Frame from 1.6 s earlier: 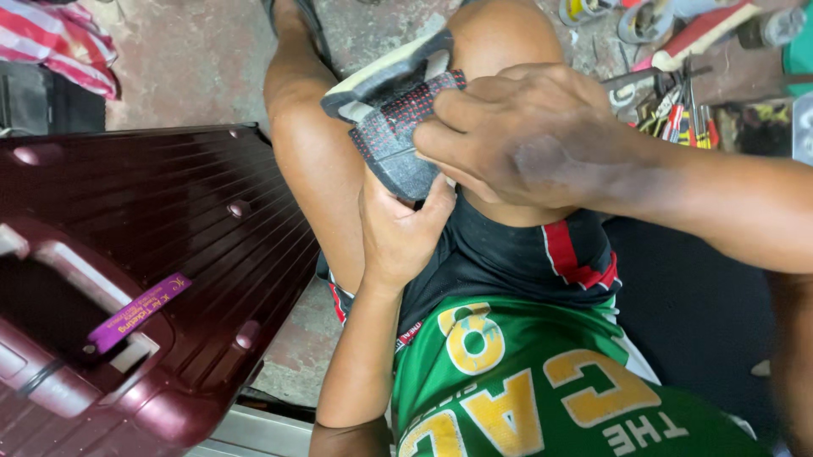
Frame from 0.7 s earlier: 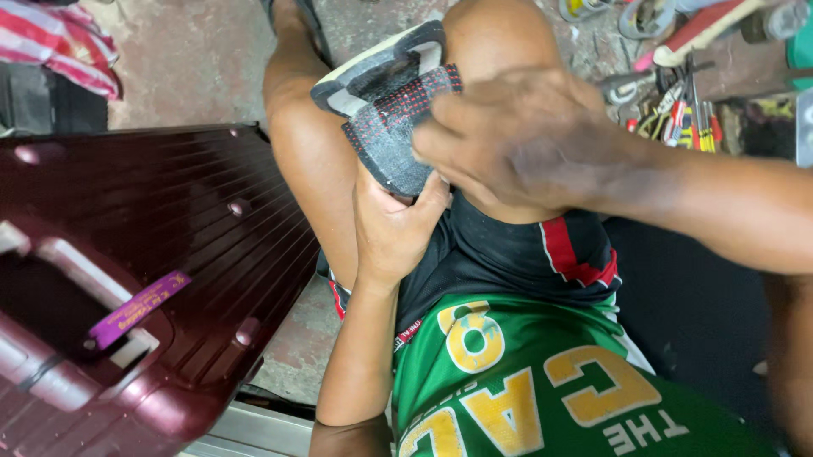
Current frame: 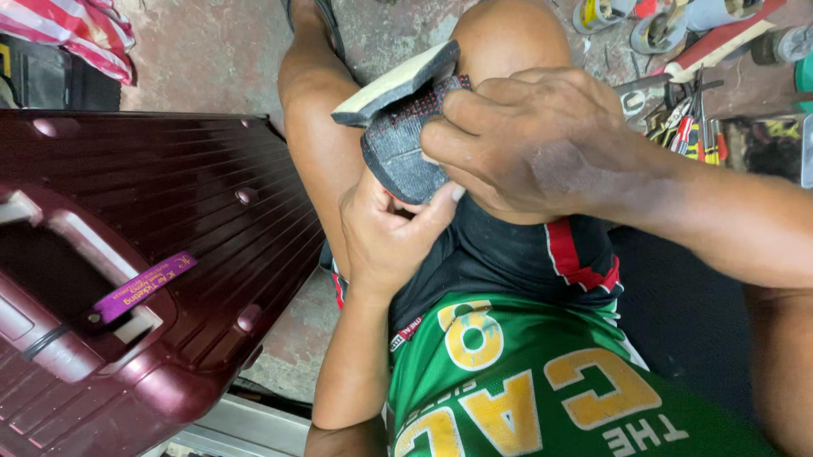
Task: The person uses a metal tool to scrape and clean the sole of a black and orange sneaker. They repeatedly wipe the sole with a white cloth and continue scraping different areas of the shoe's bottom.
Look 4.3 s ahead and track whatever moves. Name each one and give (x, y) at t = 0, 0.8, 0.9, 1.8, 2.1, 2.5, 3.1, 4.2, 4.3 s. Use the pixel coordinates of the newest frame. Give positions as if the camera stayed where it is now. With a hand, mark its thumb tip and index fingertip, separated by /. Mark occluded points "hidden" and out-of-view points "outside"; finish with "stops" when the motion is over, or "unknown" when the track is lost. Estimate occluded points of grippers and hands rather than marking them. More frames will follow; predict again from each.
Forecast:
black and orange sneaker: (401, 127) (411, 121) (404, 123) (391, 132) (393, 133) (392, 139) (405, 141) (398, 145) (401, 147)
metal scraping tool: (410, 154) (421, 174) (416, 149) (405, 162) (407, 173) (406, 177) (411, 161) (396, 169) (400, 184)
left hand: (455, 187)/(430, 158) (451, 181)/(432, 151) (454, 180)/(434, 155) (440, 192)/(397, 127) (437, 192)/(418, 166) (332, 180)/(381, 105) (349, 168)/(386, 110) (349, 166)/(355, 99) (354, 167)/(352, 98)
right hand: (454, 163)/(467, 148) (453, 170)/(464, 153) (458, 164)/(467, 147) (445, 174)/(453, 153) (447, 187)/(455, 168) (450, 181)/(449, 166) (445, 173)/(441, 152) (438, 193)/(440, 170) (438, 196)/(434, 167)

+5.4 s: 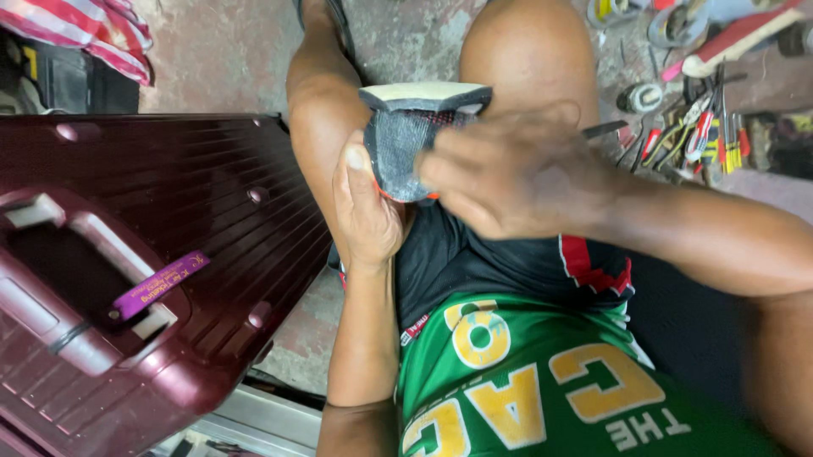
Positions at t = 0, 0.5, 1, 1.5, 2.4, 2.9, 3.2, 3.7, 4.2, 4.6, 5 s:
black and orange sneaker: (406, 137) (405, 137) (397, 132) (402, 135) (400, 131) (403, 129) (406, 133) (408, 134) (408, 122) (407, 120) (403, 114)
metal scraping tool: (406, 178) (414, 157) (416, 152) (414, 186) (411, 200) (432, 114) (430, 110) (460, 140) (466, 126) (466, 139) (460, 148)
left hand: (344, 161)/(380, 115) (342, 160)/(388, 121) (345, 152)/(385, 111) (346, 151)/(384, 111) (341, 146)/(378, 104) (351, 126)/(382, 84) (351, 139)/(392, 93) (370, 159)/(385, 116) (385, 158)/(398, 125) (401, 159)/(408, 127) (422, 160)/(418, 140)
right hand: (430, 195)/(435, 178) (441, 174)/(434, 147) (443, 180)/(433, 151) (455, 188)/(449, 170) (442, 194)/(438, 174) (447, 170)/(432, 148) (461, 161)/(461, 143) (475, 163)/(477, 146) (475, 161)/(477, 146) (485, 157)/(490, 139) (463, 173)/(471, 152)

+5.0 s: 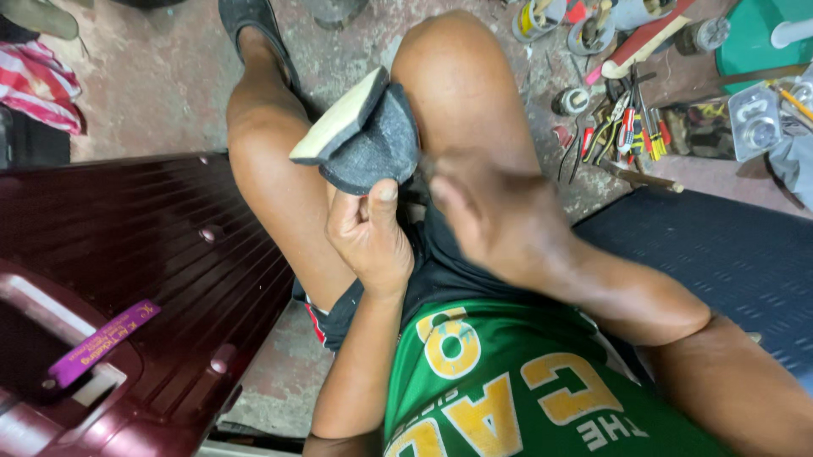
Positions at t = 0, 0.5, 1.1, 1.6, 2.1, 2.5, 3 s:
black and orange sneaker: (366, 137) (365, 127) (365, 118) (378, 128) (368, 128) (366, 129) (372, 122)
metal scraping tool: (424, 166) hidden hidden (454, 106) (454, 117) (454, 123) (477, 136)
left hand: (389, 181)/(383, 161) (390, 170)/(391, 157) (383, 168)/(379, 151) (379, 182)/(388, 165) (372, 177)/(363, 136) (365, 165)/(363, 128) (357, 149)/(357, 126)
right hand: (430, 191)/(436, 170) (428, 180)/(430, 153) (429, 176)/(432, 153) (418, 133)/(441, 123) (428, 148)/(440, 128) (425, 152)/(434, 135) (436, 147)/(439, 135)

